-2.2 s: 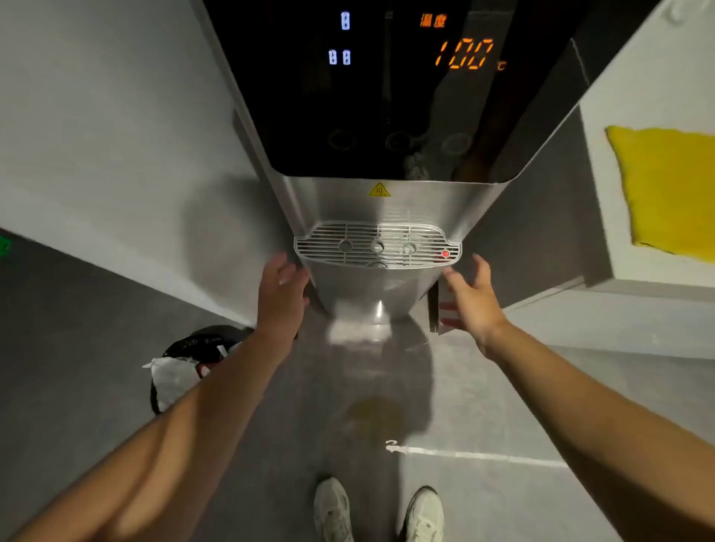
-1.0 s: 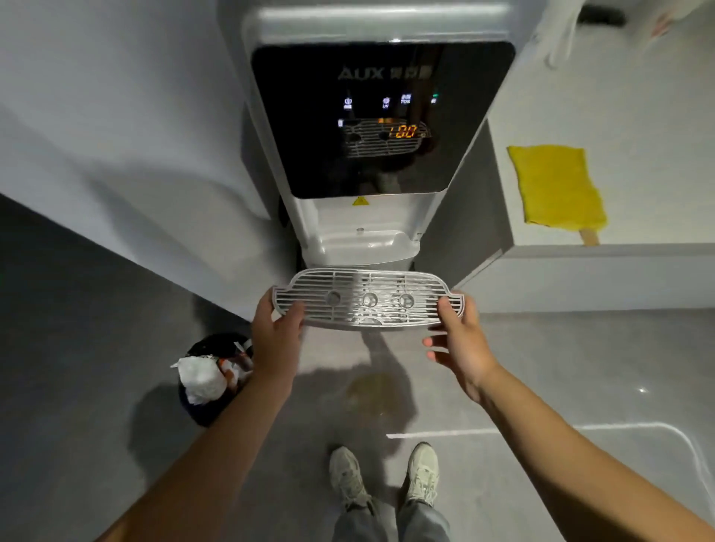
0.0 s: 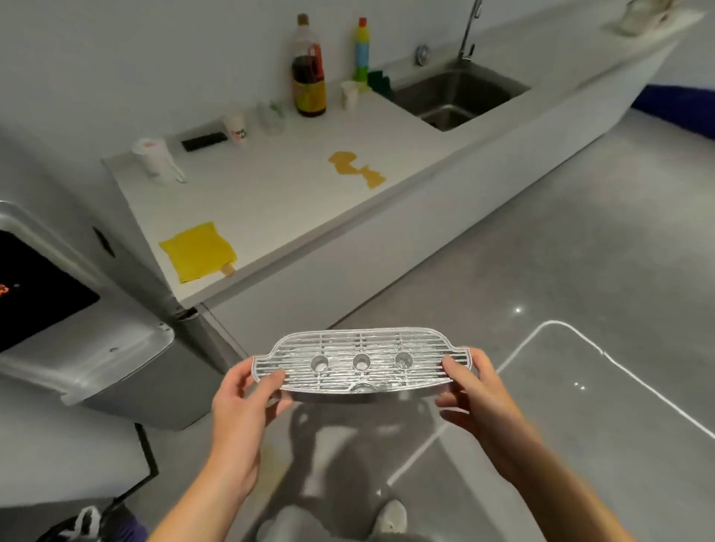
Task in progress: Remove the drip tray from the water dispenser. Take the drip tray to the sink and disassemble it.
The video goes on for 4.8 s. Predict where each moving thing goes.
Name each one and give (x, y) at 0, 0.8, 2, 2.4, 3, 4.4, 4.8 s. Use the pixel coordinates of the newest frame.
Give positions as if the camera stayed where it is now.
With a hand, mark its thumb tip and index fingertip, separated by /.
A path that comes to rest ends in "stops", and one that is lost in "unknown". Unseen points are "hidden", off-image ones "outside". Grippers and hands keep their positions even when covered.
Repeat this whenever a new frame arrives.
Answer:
gray drip tray base: (362, 368) (569, 226) (547, 95) (519, 76) (492, 61) (471, 72) (467, 77)
slotted drip tray grid: (362, 361) (572, 219) (547, 90) (519, 71) (493, 57) (474, 58) (485, 42)
left hand: (280, 373)/(272, 360) (507, 212)/(500, 207) (510, 99)/(502, 95) (491, 80)/(480, 79) (473, 63)/(471, 69) (446, 74)/(451, 75) (450, 75)/(450, 78)
right hand: (442, 359)/(440, 358) (642, 231)/(634, 234) (584, 86)/(581, 87) (547, 67)/(544, 66) (511, 50)/(507, 52) (480, 51)/(479, 59) (492, 44)/(492, 52)

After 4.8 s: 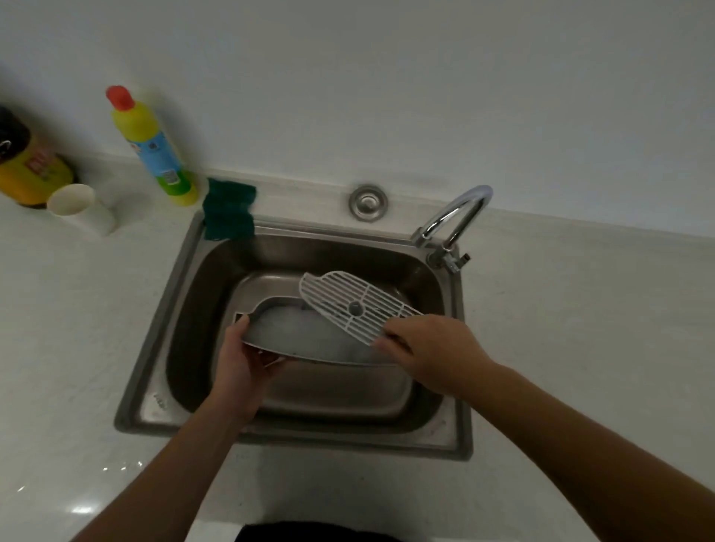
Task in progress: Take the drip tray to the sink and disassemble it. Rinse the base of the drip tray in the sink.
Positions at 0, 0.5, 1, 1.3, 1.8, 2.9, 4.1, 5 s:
gray drip tray base: (324, 335) (334, 335) (348, 332) (345, 330) (357, 306) (352, 303) (385, 293) (374, 289)
slotted drip tray grid: (378, 315) (501, 357) (509, 359) (513, 364) (524, 369) (504, 327) stops
left hand: (251, 318)/(272, 315) (272, 323)/(273, 322) (287, 316)/(284, 311) (297, 311)/(292, 302) (347, 315)/(334, 275) (277, 308)/(291, 310) (319, 302)/(334, 311) (292, 286)/(302, 293)
right hand: (376, 339)/(386, 345) (469, 352)/(484, 372) (475, 361)/(492, 381) (475, 364)/(492, 380) (489, 364)/(503, 381) (463, 267)/(463, 271) (450, 252)/(436, 266) (453, 267)/(437, 288)

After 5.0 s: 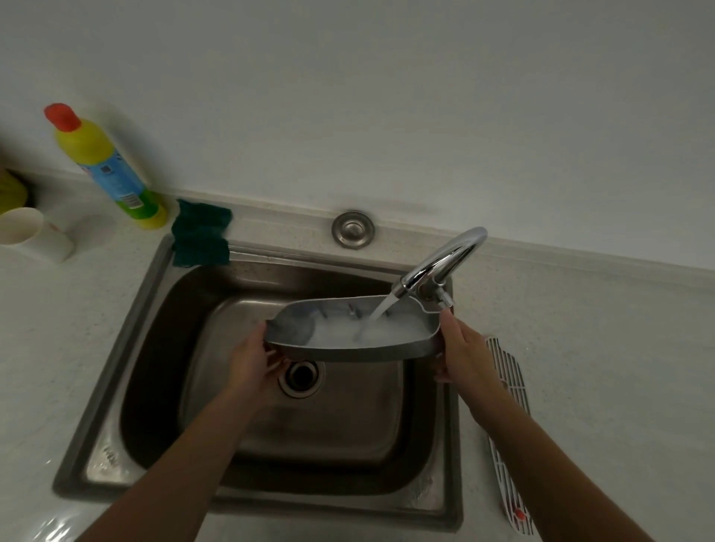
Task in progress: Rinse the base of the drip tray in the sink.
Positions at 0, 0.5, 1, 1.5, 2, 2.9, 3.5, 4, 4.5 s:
gray drip tray base: (354, 330) (309, 323) (314, 321) (350, 336) (334, 333) (331, 350) (317, 355) (280, 363) (272, 364)
left hand: (264, 323)/(277, 329) (251, 310)/(239, 287) (228, 340)/(215, 299) (263, 360)/(270, 338) (237, 351)/(246, 332) (242, 337)/(240, 324) (255, 367)/(237, 354) (262, 410)/(239, 342) (265, 409)/(234, 353)
right hand: (442, 312)/(425, 334) (374, 320)/(360, 328) (392, 315)/(381, 316) (414, 327)/(439, 308) (416, 330)/(422, 307) (409, 332)/(417, 332) (396, 335)/(404, 310) (433, 306)/(435, 299) (438, 368)/(445, 358)

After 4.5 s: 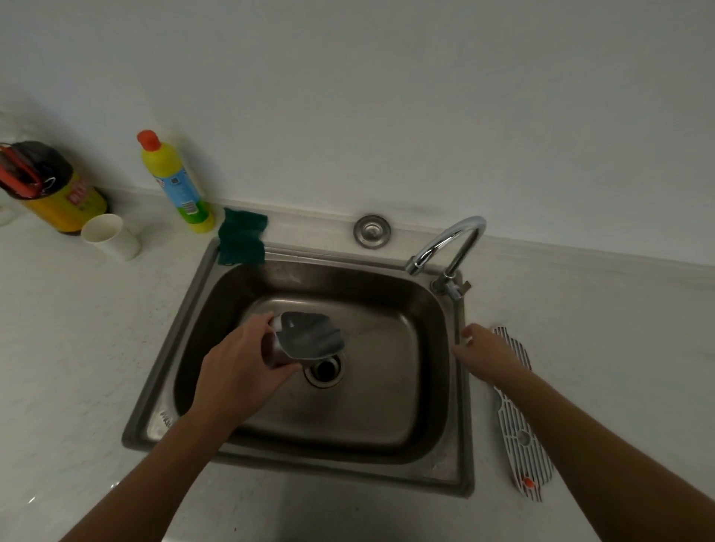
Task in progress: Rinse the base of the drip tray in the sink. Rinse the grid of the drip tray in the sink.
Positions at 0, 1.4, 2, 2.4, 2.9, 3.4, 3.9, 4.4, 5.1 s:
gray drip tray base: (304, 338) (115, 314) (122, 311) (116, 311) stops
slotted drip tray grid: (520, 419) (351, 355) (314, 341) (310, 338) (338, 319) (345, 311) (348, 305) (378, 315) (385, 297)
chrome faucet handle: (460, 289) (460, 289) (460, 289) (460, 289) (460, 289) (469, 275) (453, 286) stops
left hand: (300, 370)/(275, 322) (96, 364)/(39, 367) (110, 367)/(48, 371) (206, 321)/(191, 319) (298, 304)/(305, 301) (304, 296)/(311, 294) (304, 293)/(312, 290) (327, 310)/(326, 306) (300, 294)/(308, 294)
right hand: (449, 348)/(456, 341) (335, 390)/(354, 336) (303, 373)/(316, 323) (303, 369)/(314, 316) (374, 318)/(393, 292) (456, 285)/(467, 287) (438, 289)/(448, 291) (455, 323)/(442, 325) (467, 299)/(457, 304)

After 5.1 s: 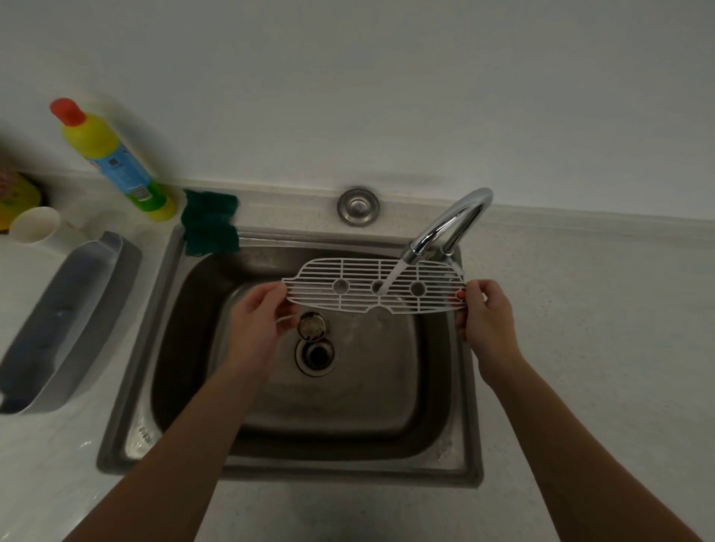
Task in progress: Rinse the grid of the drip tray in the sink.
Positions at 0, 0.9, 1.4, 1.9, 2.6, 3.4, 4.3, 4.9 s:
slotted drip tray grid: (379, 286) (325, 281) (310, 316) (356, 301) (431, 298) (438, 305) (300, 292) (308, 310)
left hand: (281, 289)/(290, 287) (223, 292)/(233, 293) (208, 326)/(218, 324) (255, 303)/(267, 303) (331, 283)/(341, 283) (336, 291)/(349, 291) (216, 302)/(218, 300) (217, 324)/(221, 321)
right hand: (471, 283)/(459, 289) (419, 271)/(404, 278) (406, 308)/(389, 313) (453, 303)/(436, 307) (532, 319)/(512, 315) (540, 329)/(520, 324) (436, 294)/(428, 283) (433, 293)/(435, 273)

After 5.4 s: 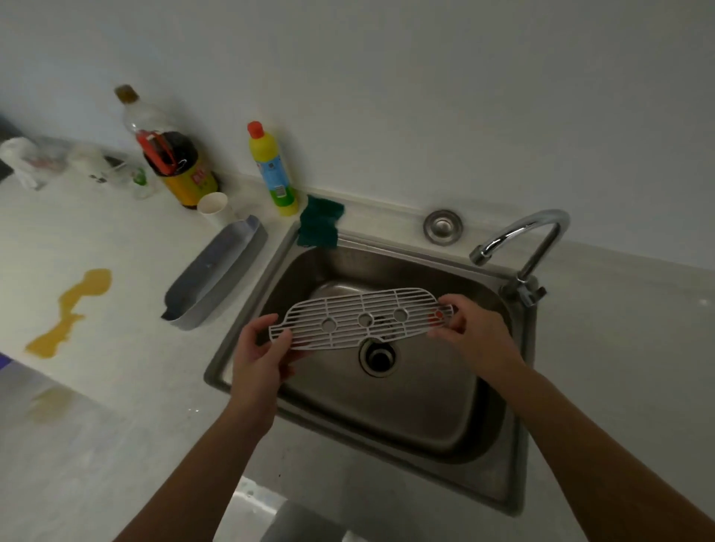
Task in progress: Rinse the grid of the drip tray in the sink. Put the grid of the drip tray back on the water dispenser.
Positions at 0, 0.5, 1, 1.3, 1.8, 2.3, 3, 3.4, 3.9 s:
gray drip tray base: (213, 273) (213, 273) (213, 273) (214, 272) (214, 272) (216, 274) (141, 345) outside outside
slotted drip tray grid: (364, 318) (239, 283) (213, 264) (213, 265) (212, 267) (214, 269) (138, 334) outside outside
left hand: (285, 336)/(283, 322) (195, 336)/(166, 316) (190, 310)/(159, 298) (188, 315)/(164, 297) (159, 298)/(160, 293) (159, 298)/(159, 293) (45, 369)/(52, 361) outside outside
right hand: (430, 333)/(434, 304) (300, 269)/(300, 247) (254, 232)/(249, 214) (255, 235)/(248, 216) (247, 231)/(256, 230) (251, 234)/(262, 230) (204, 305)/(220, 305) (40, 411)/(68, 404) outside

